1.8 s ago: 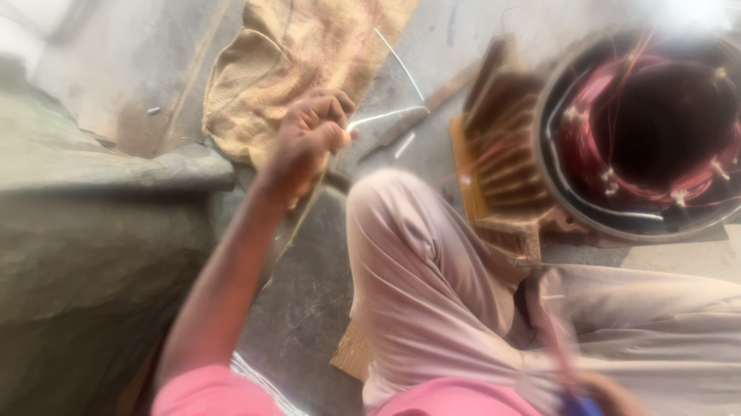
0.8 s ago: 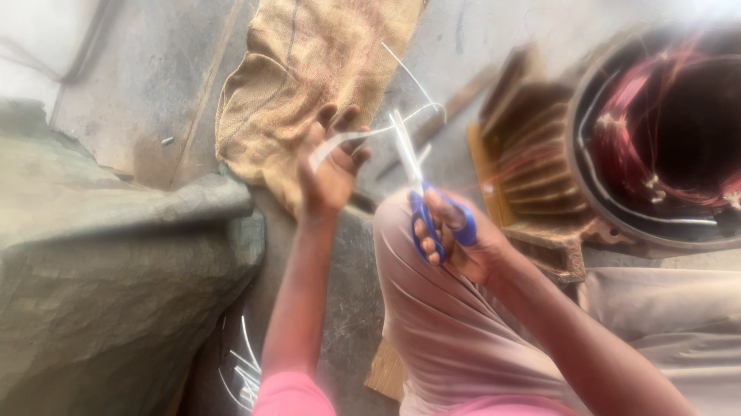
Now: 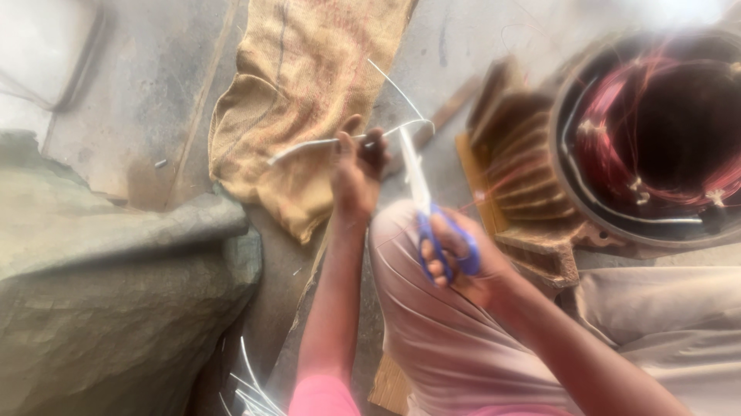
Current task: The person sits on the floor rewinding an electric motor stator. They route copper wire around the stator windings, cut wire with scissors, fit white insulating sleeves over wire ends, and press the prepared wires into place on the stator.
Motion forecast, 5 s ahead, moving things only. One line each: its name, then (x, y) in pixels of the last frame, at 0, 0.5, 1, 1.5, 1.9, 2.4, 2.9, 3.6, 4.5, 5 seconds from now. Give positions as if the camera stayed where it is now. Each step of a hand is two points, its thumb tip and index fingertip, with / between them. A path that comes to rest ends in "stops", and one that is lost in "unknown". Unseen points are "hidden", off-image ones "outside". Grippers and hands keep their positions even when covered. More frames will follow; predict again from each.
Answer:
blue-handled scissors: (426, 214) (438, 184) (400, 152) (402, 156) (405, 154) (443, 166) (424, 157) (459, 185) stops
white insulating sleeve: (313, 143) (310, 81) (304, 51) (307, 40) (317, 33) (271, 135) (209, 273) (520, 295) outside outside
white insulating sleeve: (399, 127) (393, 115) (375, 107) (375, 102) (384, 103) (352, 142) (313, 240) (556, 359) outside outside
left hand: (340, 134)/(360, 121) (337, 85)/(359, 89) (337, 60)/(359, 67) (341, 53)/(362, 59) (353, 58)/(372, 63) (294, 132)/(314, 130) (243, 281)/(275, 268) (592, 348)/(607, 353) outside outside
right hand: (436, 214)/(422, 219) (433, 182)/(424, 196) (406, 123)/(389, 155) (409, 135)/(398, 160) (411, 133)/(400, 153) (434, 163)/(423, 170) (419, 163)/(439, 164) (565, 352)/(561, 347) outside outside

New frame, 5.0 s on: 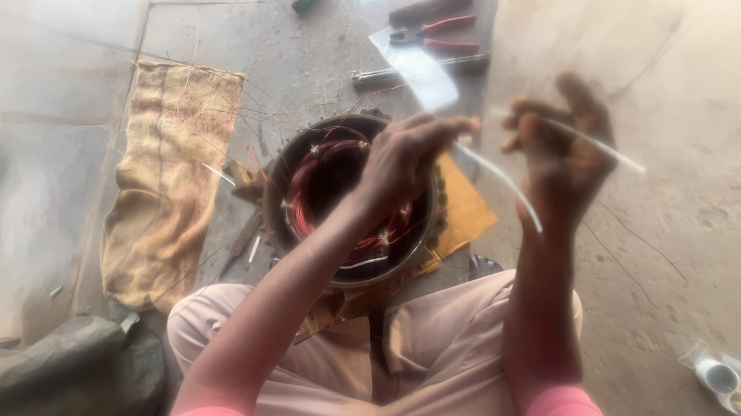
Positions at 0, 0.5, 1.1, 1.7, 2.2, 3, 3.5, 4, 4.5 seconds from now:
white insulating sleeve: (507, 180) (519, 152) (517, 159) (516, 155) (515, 133) (518, 119) (477, 171) (445, 164) (436, 142)
white insulating sleeve: (579, 135) (582, 115) (587, 111) (562, 106) (566, 99) (569, 100) (533, 113) (510, 110) (471, 127)
left hand: (447, 127)/(471, 130) (457, 131)/(472, 133) (458, 138)/(474, 144) (464, 146)/(479, 148) (466, 148)/(474, 160) (452, 149)/(462, 162) (423, 138)/(424, 155) (407, 136)/(413, 143) (380, 128)/(381, 145)
right hand: (536, 110)/(560, 79) (523, 118)/(584, 77) (514, 116)/(575, 74) (490, 125)/(544, 88) (501, 119)/(544, 75) (489, 125)/(513, 95) (453, 128)/(464, 151) (456, 129)/(459, 146) (424, 143)/(429, 150)

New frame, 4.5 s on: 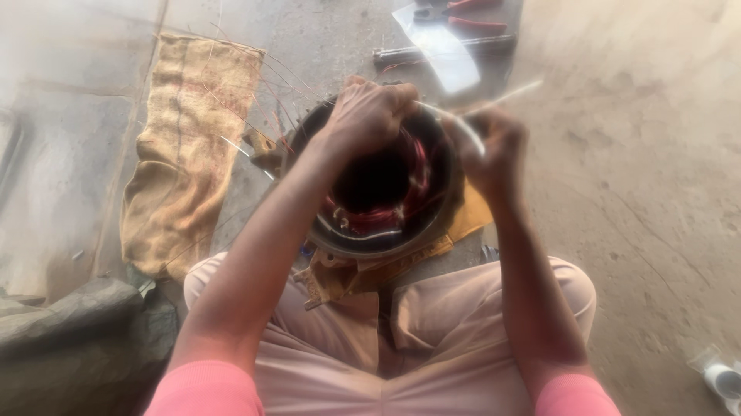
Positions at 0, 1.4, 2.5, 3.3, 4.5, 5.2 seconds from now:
white insulating sleeve: (459, 120) hidden hidden (526, 200) (333, 202) (333, 199)
white insulating sleeve: (498, 101) hidden hidden (403, 86) stops
thin copper wire lead: hidden hidden hidden (306, 163) (276, 206) (265, 197)
left hand: (402, 104)/(401, 122) (418, 61)/(436, 60) (352, 2)/(376, 8) (328, 184)/(304, 162) (290, 211)/(303, 208) (295, 205)/(306, 204)
right hand: (446, 120)/(451, 128) (406, 107)/(413, 115) (402, 112)/(419, 129) (487, 226)/(483, 230) (342, 207)/(351, 201) (349, 198)/(366, 204)

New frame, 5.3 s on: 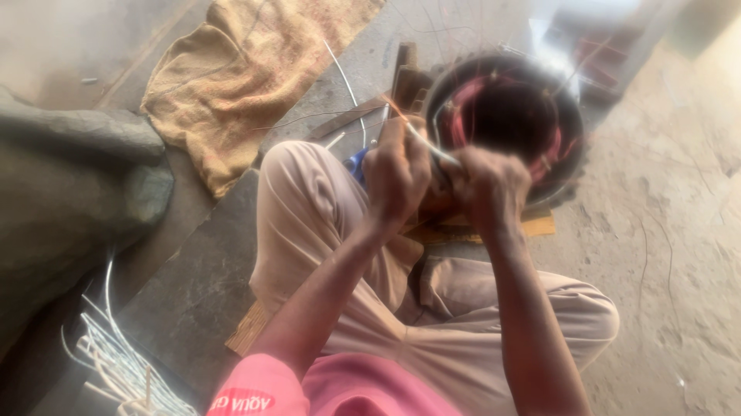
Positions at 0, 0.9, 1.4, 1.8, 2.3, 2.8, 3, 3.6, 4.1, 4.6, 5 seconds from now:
white insulating sleeve: (433, 147) (435, 154) (440, 155) (505, 124) (539, 100) (612, 98) (613, 93) (607, 91) (566, 103) (517, 100) (542, 123)
thin copper wire lead: (396, 110) (404, 121) (409, 141) (429, 132) (471, 133) (503, 127) (507, 125) (511, 126) (500, 136) (476, 152) (475, 152)
left hand: (412, 131)/(419, 129) (394, 117)/(396, 113) (416, 145)/(427, 148) (414, 130)/(417, 128) (452, 128)/(460, 129) (484, 134)/(495, 133) (488, 134)/(498, 131) (490, 132)/(500, 132) (476, 141)/(493, 135) (472, 154)/(476, 161) (474, 154)/(465, 164)
right hand: (452, 152)/(458, 165) (447, 159)/(451, 168) (453, 154)/(455, 162) (485, 150)/(477, 158) (536, 148)/(532, 148) (536, 114)/(594, 74) (530, 109)/(595, 72) (523, 110)/(576, 73) (512, 114)/(541, 96) (485, 127)/(500, 127) (484, 135)/(481, 144)

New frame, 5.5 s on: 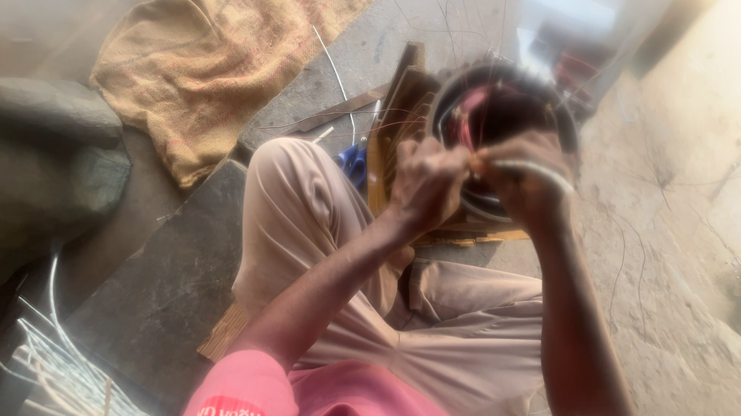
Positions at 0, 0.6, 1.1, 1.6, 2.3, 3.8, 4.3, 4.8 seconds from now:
white insulating sleeve: (533, 168) (540, 137) (516, 197) (494, 165) hidden (440, 147) (452, 130) (444, 154)
left hand: (466, 156)/(460, 168) (448, 156)/(466, 139) (459, 148)/(460, 150) (446, 179)/(460, 160) (485, 178)/(482, 175) (443, 140)/(436, 143) (456, 150)/(447, 138) (447, 151)/(446, 154)
right hand: (482, 152)/(483, 162) (489, 143)/(485, 161) (473, 152)/(474, 170) (477, 178)/(473, 172) (456, 164)/(459, 167) (451, 160)/(469, 141) (449, 158)/(465, 141) (448, 159)/(467, 148)

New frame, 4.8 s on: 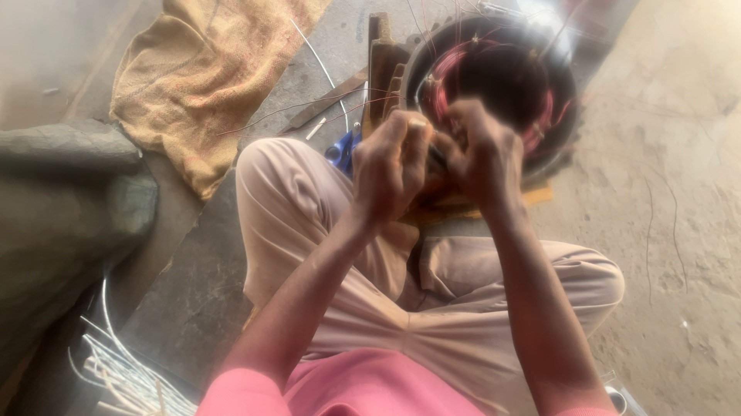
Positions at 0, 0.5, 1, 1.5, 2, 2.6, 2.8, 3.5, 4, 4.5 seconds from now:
white insulating sleeve: (426, 127) (413, 134) (448, 137) (432, 134) (417, 132) hidden hidden hidden hidden (472, 188)
left hand: (422, 123)/(424, 127) (433, 131)/(433, 131) (441, 130)/(432, 147) (429, 136)/(426, 132) (436, 112)/(434, 110) (426, 124)/(419, 131) (439, 111)/(430, 126) (135, 136)/(139, 145) (238, 140)/(242, 143) (312, 141)/(309, 134)
right hand: (437, 130)/(453, 115) (436, 133)/(455, 112) (458, 144)/(462, 116) (428, 142)/(440, 138) (435, 143)/(444, 152) (437, 131)/(440, 140) (441, 129)/(443, 143) (397, 249)/(400, 242) (365, 252)/(371, 241) (392, 283)/(394, 271)

